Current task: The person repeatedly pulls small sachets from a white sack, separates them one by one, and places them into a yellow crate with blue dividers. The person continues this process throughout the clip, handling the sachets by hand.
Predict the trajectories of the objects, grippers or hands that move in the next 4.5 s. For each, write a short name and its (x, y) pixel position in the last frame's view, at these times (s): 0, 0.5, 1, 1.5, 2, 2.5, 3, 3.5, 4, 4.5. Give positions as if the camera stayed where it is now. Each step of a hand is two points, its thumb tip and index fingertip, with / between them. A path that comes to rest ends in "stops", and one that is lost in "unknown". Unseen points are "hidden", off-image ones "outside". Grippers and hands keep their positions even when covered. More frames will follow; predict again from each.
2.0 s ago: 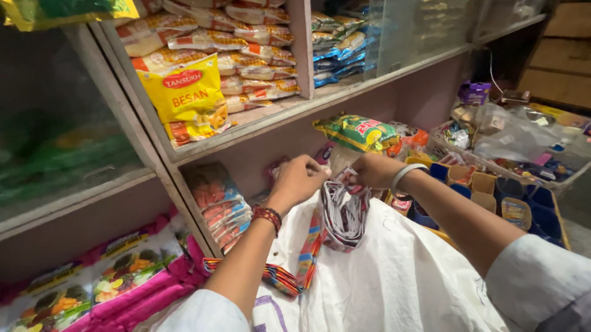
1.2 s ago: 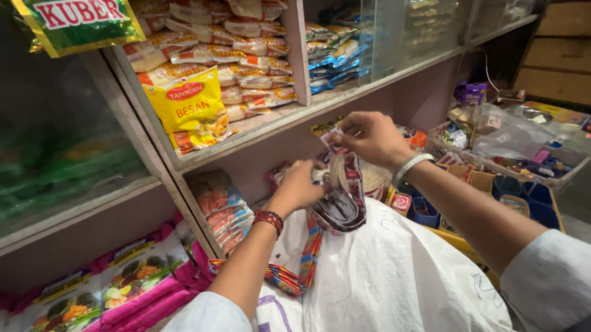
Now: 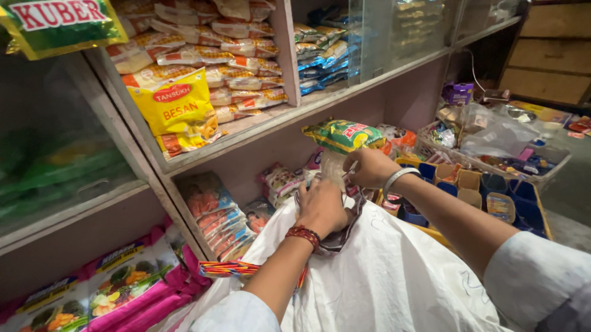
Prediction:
red and white sachet strip: hidden (312, 160) (311, 189) (310, 192) (305, 187) (307, 186) (318, 181) (334, 210) (327, 213) (323, 216)
long folded red sachet strip bundle: (345, 226) (318, 229) stops
stack of separated red sachets: hidden hidden hidden hidden hidden (214, 138) (275, 124) (256, 114) (228, 124) (225, 116)
left hand: (347, 213)/(337, 195) (300, 130)/(298, 134) (307, 113)/(286, 105) (243, 104)/(256, 119) (232, 105)/(249, 117) (196, 116)/(215, 124) (298, 120)/(292, 135) (272, 105)/(295, 124) (231, 106)/(250, 121) (234, 100)/(250, 119)
right hand: (351, 180)/(348, 169) (332, 139)/(323, 149) (292, 152)/(288, 157) (286, 153)/(278, 174) (282, 143)/(275, 161) (284, 131)/(271, 150) (303, 121)/(295, 126) (288, 148)/(281, 170) (282, 146)/(275, 173) (281, 149)/(273, 172)

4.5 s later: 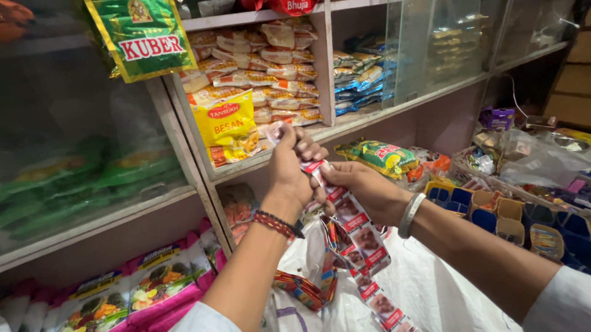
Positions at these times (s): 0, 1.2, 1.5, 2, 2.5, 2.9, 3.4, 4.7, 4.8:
red and white sachet strip: (360, 231) (353, 249) (351, 257) (343, 269) (341, 276) (349, 249) (339, 247) (357, 252) (354, 251)
stack of separated red sachets: (275, 135) (300, 141) (282, 153) (274, 156) (256, 156) (307, 150) (291, 155) (283, 147) (281, 149)
left hand: (284, 121)/(297, 138) (315, 137)/(324, 148) (290, 139)/(303, 152) (283, 144)/(294, 153) (256, 146)/(274, 157) (321, 150)/(320, 173) (305, 152)/(311, 162) (294, 137)/(305, 147) (291, 139)/(301, 149)
right hand: (324, 166)/(316, 186) (325, 178)/(317, 188) (326, 182)/(322, 193) (321, 174)/(318, 188) (323, 173)/(317, 184) (334, 158)/(326, 165) (305, 179)/(298, 188) (329, 174)/(328, 192) (329, 169)/(325, 187)

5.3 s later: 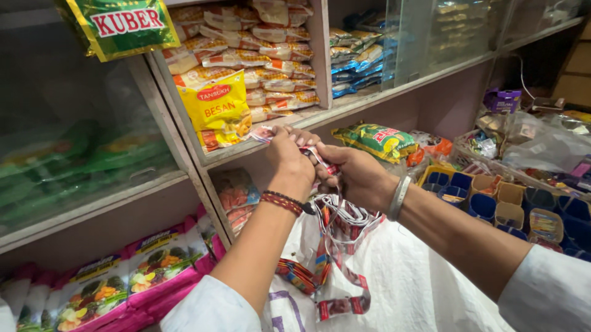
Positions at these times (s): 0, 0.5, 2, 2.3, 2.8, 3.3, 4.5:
red and white sachet strip: (338, 249) (342, 238) (347, 219) (353, 203) (345, 204) (336, 197) (327, 177)
stack of separated red sachets: (266, 136) (271, 126) (306, 127) (279, 110) (273, 121) (243, 129) (277, 126)
left hand: (275, 122)/(288, 131) (284, 114)/(291, 126) (317, 127)/(315, 141) (300, 102)/(308, 119) (285, 112)/(298, 125) (244, 113)/(267, 125) (287, 120)/(300, 133)
right hand: (319, 143)/(316, 159) (312, 159)/(308, 171) (334, 127)/(324, 137) (326, 144)/(319, 163) (320, 154)/(312, 174) (317, 141)/(314, 160) (322, 159)/(320, 176)

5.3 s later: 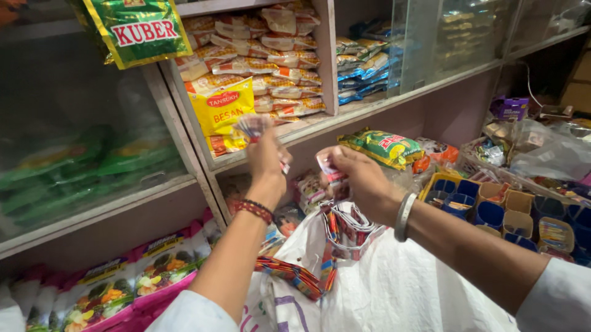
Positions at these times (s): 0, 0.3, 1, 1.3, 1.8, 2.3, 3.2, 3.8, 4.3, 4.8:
long folded red sachet strip bundle: (351, 229) (351, 229) (351, 229) (351, 229) (351, 229) (351, 229) (351, 229) (351, 229) (355, 217) (345, 214)
stack of separated red sachets: (257, 131) (300, 127) (314, 128) (292, 123) (281, 130) (268, 137) (314, 158) (311, 152) (310, 138) (320, 151)
left hand: (267, 115)/(270, 142) (321, 117)/(321, 126) (340, 139)/(328, 132) (322, 125)/(313, 122) (292, 117)/(305, 128) (272, 123)/(290, 137) (332, 156)/(335, 162) (324, 145)/(322, 161) (326, 135)/(324, 148) (331, 157)/(329, 171)
right hand: (336, 151)/(322, 161) (339, 150)/(329, 166) (329, 163)/(339, 181) (325, 164)/(322, 180) (330, 167)/(325, 183) (325, 151)/(321, 166) (319, 204)/(317, 114) (320, 183)/(318, 128) (337, 242)/(336, 234) (352, 200)/(347, 193)

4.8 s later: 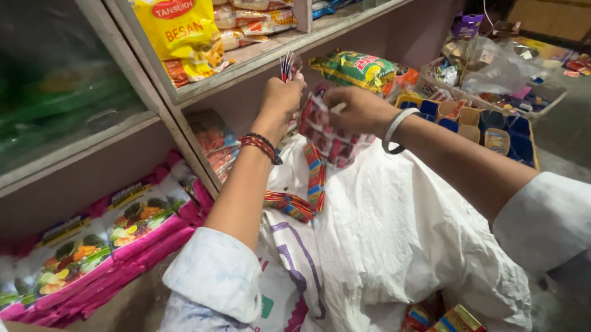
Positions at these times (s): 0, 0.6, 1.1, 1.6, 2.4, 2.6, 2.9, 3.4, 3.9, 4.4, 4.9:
long folded red sachet strip bundle: (332, 131) (300, 146) (337, 138) (331, 159) (326, 138) (328, 139) (330, 146) (324, 144) (323, 143) (319, 142) (325, 133)
stack of separated red sachets: (291, 70) (271, 59) (318, 147) (249, 74) (267, 69) (266, 66) (278, 69) (252, 62) (251, 49) (228, 59) (285, 60)
left hand: (303, 77)/(302, 93) (299, 68)/(303, 73) (309, 165)/(309, 158) (278, 74)/(273, 67) (294, 70)/(297, 84) (302, 72)/(292, 61) (307, 78)/(301, 73) (263, 51)/(284, 65) (265, 46)/(277, 65) (239, 46)/(254, 62) (307, 74)/(301, 98)
right hand: (331, 122)/(324, 115) (308, 72)/(286, 99) (376, 60)/(360, 60) (294, 126)/(285, 126) (309, 94)/(303, 69) (300, 93)/(301, 57) (295, 98)/(298, 67) (286, 108)/(290, 127) (290, 103)/(282, 121) (294, 84)/(287, 99) (315, 72)/(305, 80)

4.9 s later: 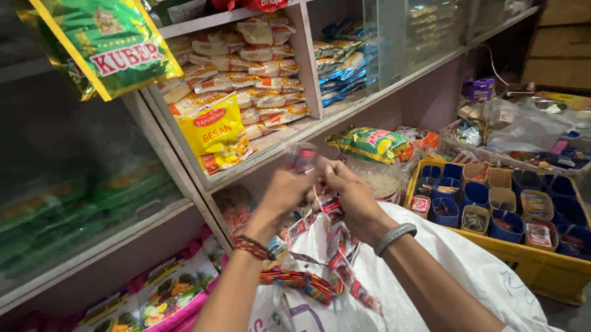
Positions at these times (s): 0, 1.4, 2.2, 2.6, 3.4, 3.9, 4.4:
long folded red sachet strip bundle: (334, 231) (325, 235) (332, 220) (339, 225) (319, 243) (330, 234) (332, 240)
stack of separated red sachets: (302, 159) (257, 158) (270, 141) (286, 134) (221, 160) (280, 154) (273, 157)
left hand: (321, 169)/(318, 188) (266, 146)/(278, 159) (296, 137)/(294, 143) (302, 127)/(313, 141) (219, 142)/(239, 153) (300, 152)/(302, 161) (287, 152)/(301, 163)
right hand: (327, 167)/(319, 174) (308, 183)/(307, 205) (316, 170)/(304, 184) (317, 171)/(306, 185) (305, 174)/(296, 197) (318, 172)/(302, 187) (303, 189)/(297, 208)

